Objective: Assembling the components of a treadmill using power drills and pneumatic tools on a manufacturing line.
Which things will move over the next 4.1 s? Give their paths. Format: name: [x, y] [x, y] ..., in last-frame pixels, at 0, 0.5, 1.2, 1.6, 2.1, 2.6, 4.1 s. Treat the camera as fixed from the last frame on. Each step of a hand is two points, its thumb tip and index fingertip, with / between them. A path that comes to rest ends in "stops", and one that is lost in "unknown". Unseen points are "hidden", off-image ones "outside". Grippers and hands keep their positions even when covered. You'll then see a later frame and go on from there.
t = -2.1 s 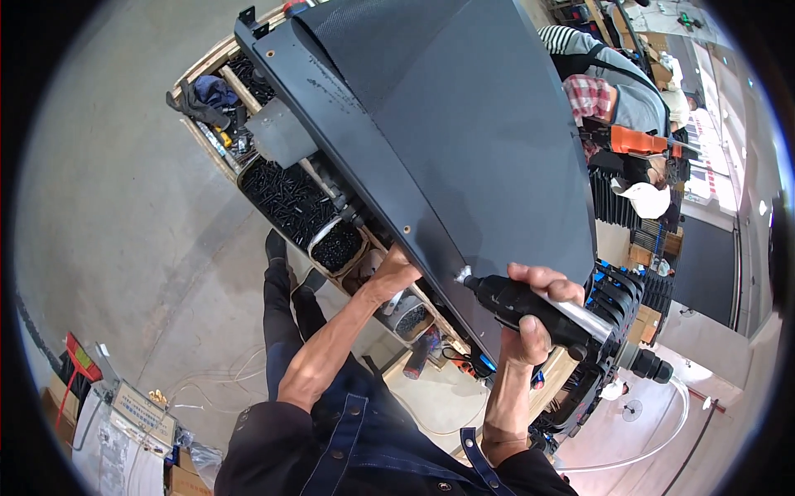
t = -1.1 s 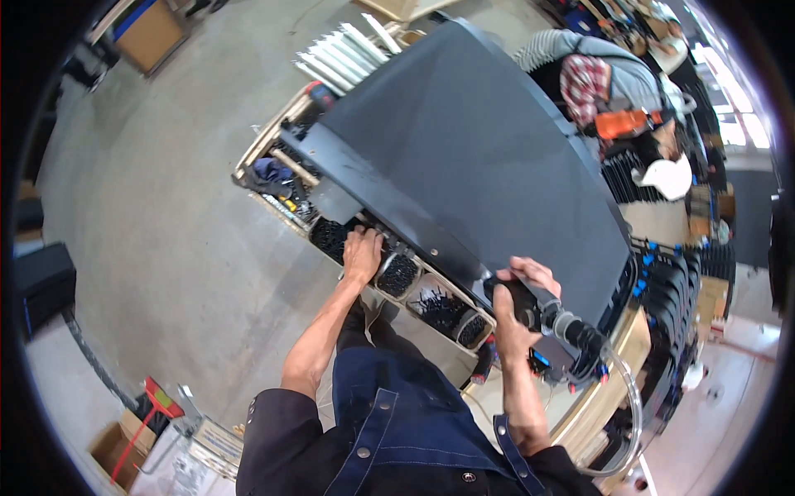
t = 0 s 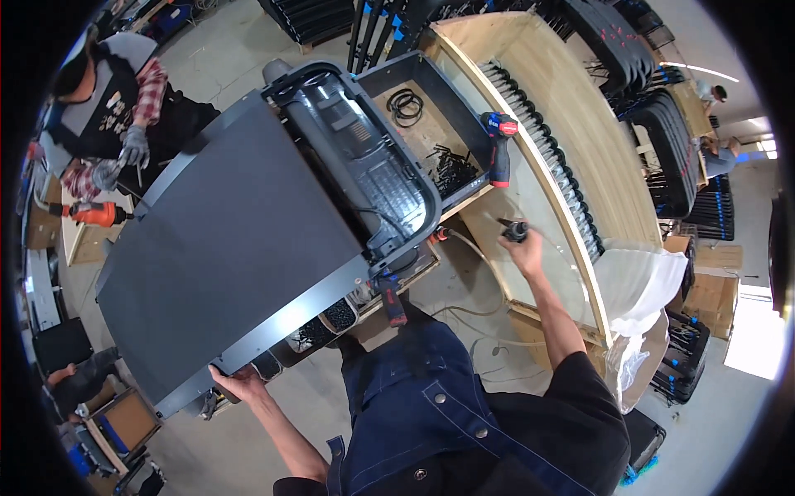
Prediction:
black pneumatic rivet tool: [515, 232] [481, 208] stops
orange pneumatic screwdriver: [441, 234] [441, 234] [455, 236] [505, 268] [502, 307] [521, 324] [488, 388]
left hand: [208, 366]/[212, 351] [200, 376]/[210, 363] [302, 358]/[305, 359] [332, 322]/[326, 316] [332, 322]/[326, 314] [312, 324]/[313, 318] [334, 317]/[324, 310]
right hand: [501, 239]/[511, 227] [475, 224]/[482, 215] [438, 238]/[442, 234] [504, 261]/[503, 258] [516, 287]/[499, 288] [537, 306]/[518, 302] [468, 391]/[480, 362]

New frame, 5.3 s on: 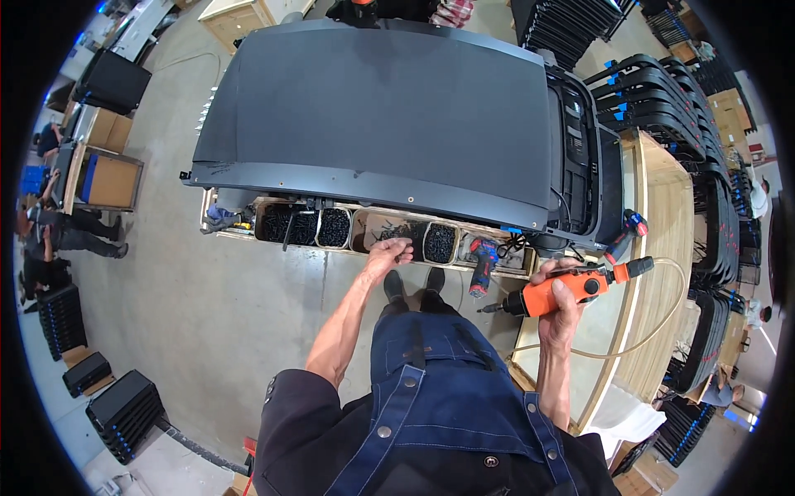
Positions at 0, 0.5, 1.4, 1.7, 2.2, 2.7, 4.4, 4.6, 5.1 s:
orange pneumatic screwdriver: [568, 289] [596, 260] [612, 240] [585, 222] [569, 238] [607, 241] [591, 238] [585, 234] [610, 245]
handful of black screws: [401, 252] [475, 271] [530, 244] [521, 261] [507, 281] [480, 279] [489, 280] [490, 277] [487, 252]
left hand: [404, 242]/[410, 241] [469, 262]/[475, 264] [525, 225]/[533, 235] [522, 246]/[530, 251] [514, 273]/[518, 283] [481, 271]/[484, 277] [496, 281]/[502, 288] [494, 271]/[502, 278] [482, 237]/[494, 237]
right hand: [558, 284]/[564, 262] [597, 253]/[596, 231] [582, 230]/[602, 208] [549, 228]/[559, 200] [542, 236]/[547, 216] [582, 233]/[602, 211] [553, 222]/[576, 212] [550, 224]/[571, 209] [600, 247]/[616, 213]

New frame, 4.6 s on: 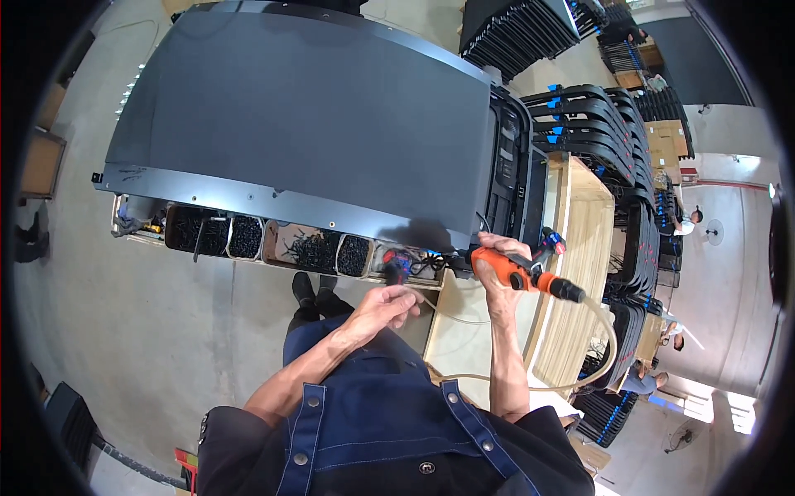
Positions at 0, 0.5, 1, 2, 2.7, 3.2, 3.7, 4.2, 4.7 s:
orange pneumatic screwdriver: [512, 270] [538, 288] [503, 286] [362, 219] [374, 234] [339, 224] [236, 215] [167, 198] [168, 179]
handful of black screws: [410, 301] [408, 277] [383, 273] [316, 269] [263, 256] [248, 252] [208, 234] [220, 221] [185, 249]
left hand: [414, 296]/[422, 301] [404, 262]/[415, 262] [378, 252]/[389, 257] [310, 260]/[329, 262] [254, 239]/[277, 249] [232, 231]/[253, 235] [196, 212]/[217, 216] [213, 199]/[230, 208] [180, 230]/[197, 245]
right hand: [477, 257]/[500, 245] [528, 291]/[548, 257] [488, 285]/[509, 254] [319, 223]/[335, 200] [360, 236]/[384, 190] [320, 225]/[347, 180] [216, 220]/[251, 170] [158, 202]/[160, 168] [159, 195]/[154, 172]

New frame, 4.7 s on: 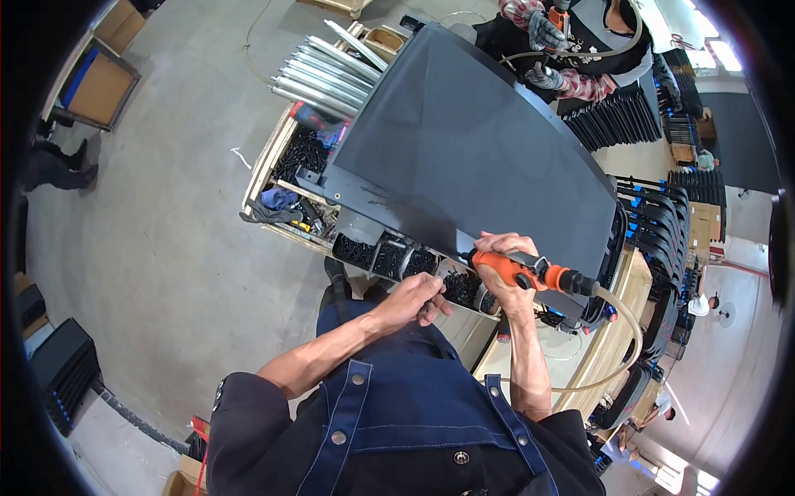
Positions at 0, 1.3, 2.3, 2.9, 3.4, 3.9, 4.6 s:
orange pneumatic screwdriver: [517, 270] [457, 232] [347, 184] [511, 384] [550, 338] [539, 318] hidden
handful of black screws: [435, 295] [365, 225] [347, 258] [426, 302] hidden hidden hidden
left hand: [437, 280]/[445, 293] [356, 208]/[374, 212] [347, 237]/[354, 260] [427, 301]/[433, 297] [424, 269]/[421, 271] [452, 311]/[446, 308] [597, 367]/[597, 362]
right hand: [476, 265]/[493, 252] [423, 232]/[456, 194] [321, 201]/[325, 151] [523, 377]/[524, 380] [545, 340]/[553, 339] [537, 321]/[541, 322] [569, 349]/[565, 348]

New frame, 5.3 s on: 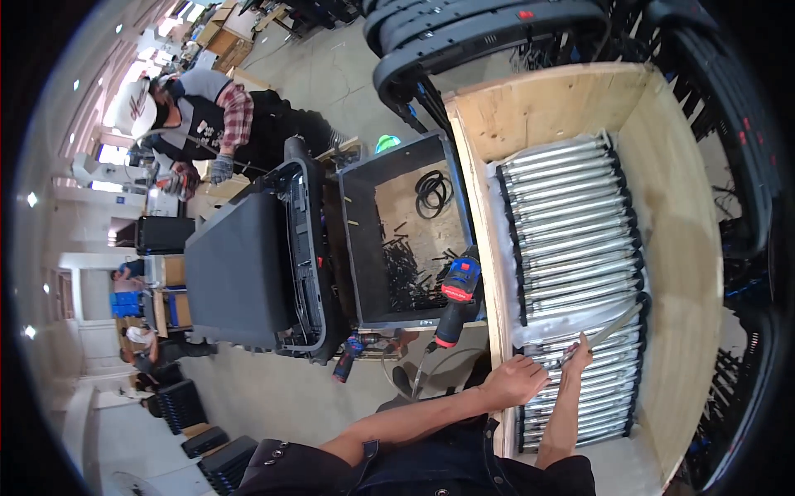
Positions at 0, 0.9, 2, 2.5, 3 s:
steel roller with black pulley: [594, 340] [231, 356] [309, 360] [286, 360] [227, 233]
black rubber drive belt: hidden [387, 264] [297, 355] [287, 355] [283, 197]
left hand: [545, 383]/[540, 379] [226, 370]/[243, 354] [302, 370]/[313, 339] [280, 359]/[293, 337] [238, 209]/[237, 202]
right hand: [582, 334]/[579, 344] [378, 267]/[388, 259] [298, 348]/[303, 346] [292, 365]/[296, 353] [268, 183]/[295, 175]

